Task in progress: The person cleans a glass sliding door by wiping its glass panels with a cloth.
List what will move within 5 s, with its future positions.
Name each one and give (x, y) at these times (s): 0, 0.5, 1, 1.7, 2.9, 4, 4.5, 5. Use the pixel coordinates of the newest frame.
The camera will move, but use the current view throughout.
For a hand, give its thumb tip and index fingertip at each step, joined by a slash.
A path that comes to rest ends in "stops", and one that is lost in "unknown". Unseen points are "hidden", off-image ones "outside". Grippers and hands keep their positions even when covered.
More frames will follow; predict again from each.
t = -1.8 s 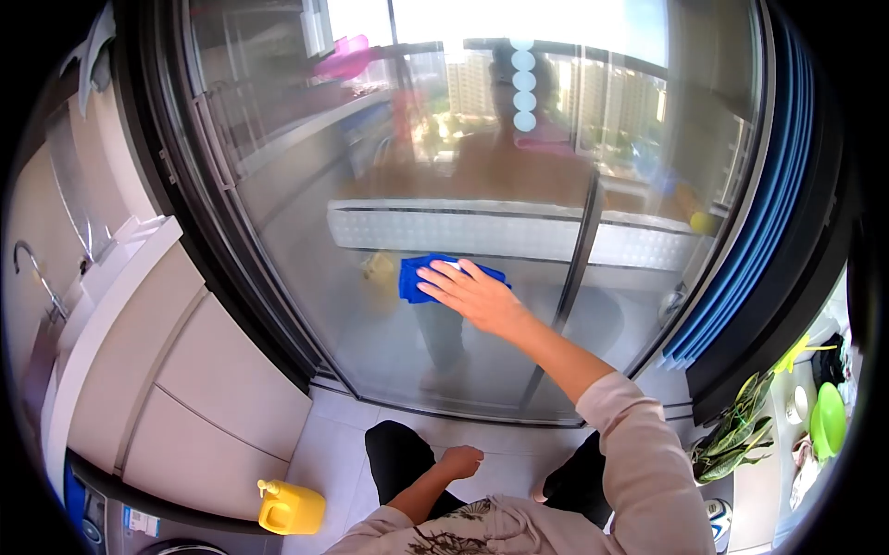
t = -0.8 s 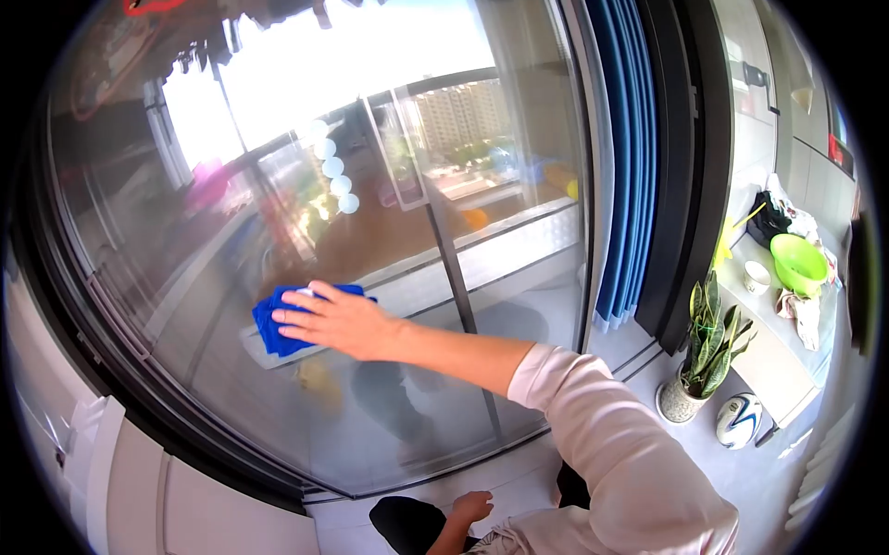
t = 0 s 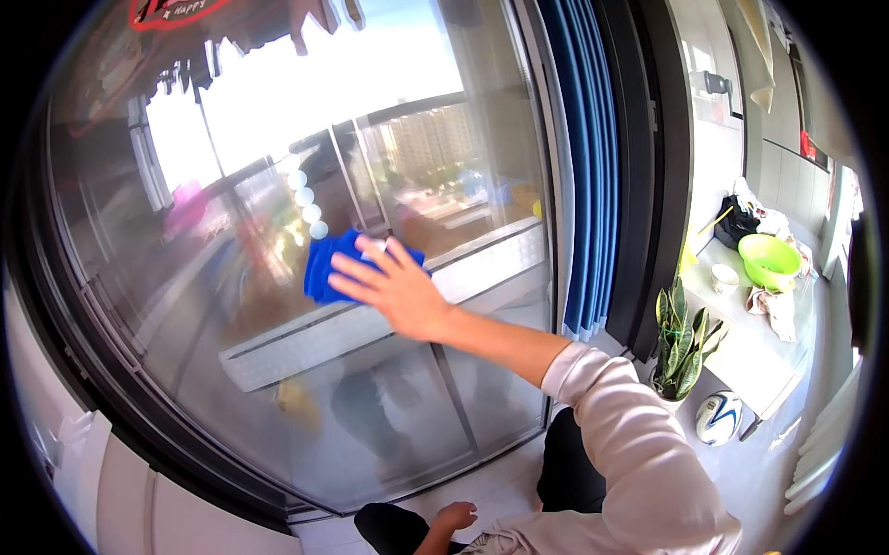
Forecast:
blue cleaning cloth: (350, 266) (454, 34) (500, 208) (136, 189) (450, 425) (392, 480) (190, 395) (246, 428)
left hand: (475, 518)/(474, 511) (474, 520)/(473, 513) (484, 513)/(484, 504) (466, 518)/(468, 515) (475, 494)/(473, 484) (381, 478)/(381, 470) (227, 395)/(206, 395) (271, 412)/(260, 420)
right hand: (383, 290)/(340, 272) (451, 73)/(445, 34) (505, 235)/(494, 202) (151, 215)/(123, 194) (468, 412)/(456, 412) (504, 445)/(496, 421) (582, 415)/(582, 393) (579, 417)/(583, 408)

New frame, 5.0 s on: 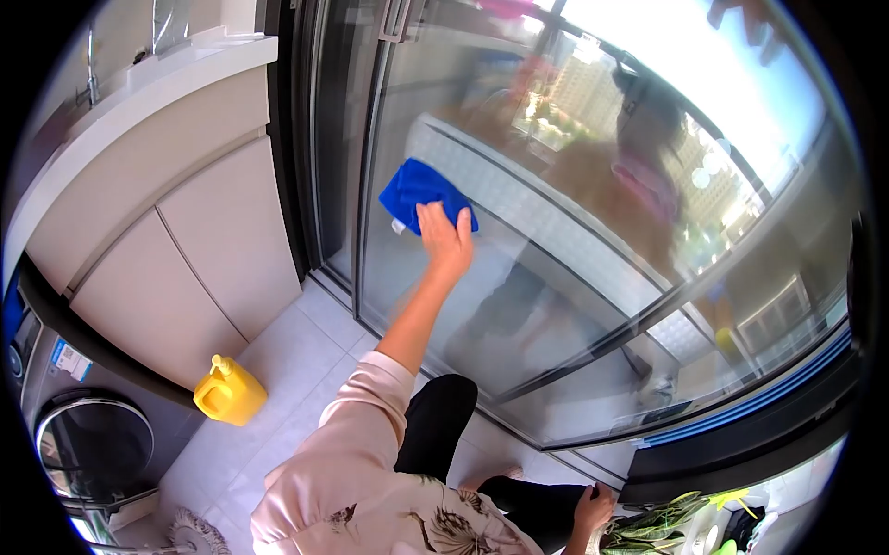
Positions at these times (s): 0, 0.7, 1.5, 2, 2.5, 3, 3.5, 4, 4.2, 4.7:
blue cleaning cloth: (424, 197) (487, 93) (362, 182) (359, 74) (345, 176) (361, 60) (349, 196) (350, 281) (354, 301) (360, 333)
left hand: (467, 215)/(445, 207) (521, 137)/(507, 116) (370, 174)/(351, 173) (367, 66)/(344, 65) (355, 172)/(341, 174) (376, 61)/(359, 63) (355, 190)/(344, 183) (356, 282)/(347, 274) (358, 303)/(350, 295) (361, 330)/(357, 328)

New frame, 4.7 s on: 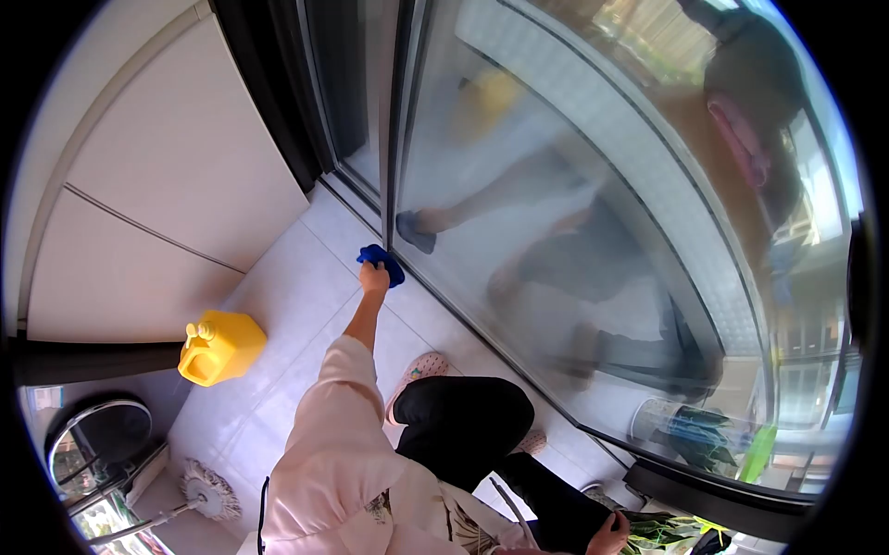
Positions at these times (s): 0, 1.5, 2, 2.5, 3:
blue cleaning cloth: (381, 265) (613, 539) (754, 528) (682, 458) (702, 482)
left hand: (383, 262)/(378, 258) (612, 544)/(619, 529) (545, 478)/(557, 466) (528, 474)/(539, 464) (530, 469)/(541, 459)
right hand: (614, 511)/(619, 513) (611, 554)/(612, 532) (742, 520)/(748, 529) (671, 467)/(673, 465) (688, 478)/(702, 481)

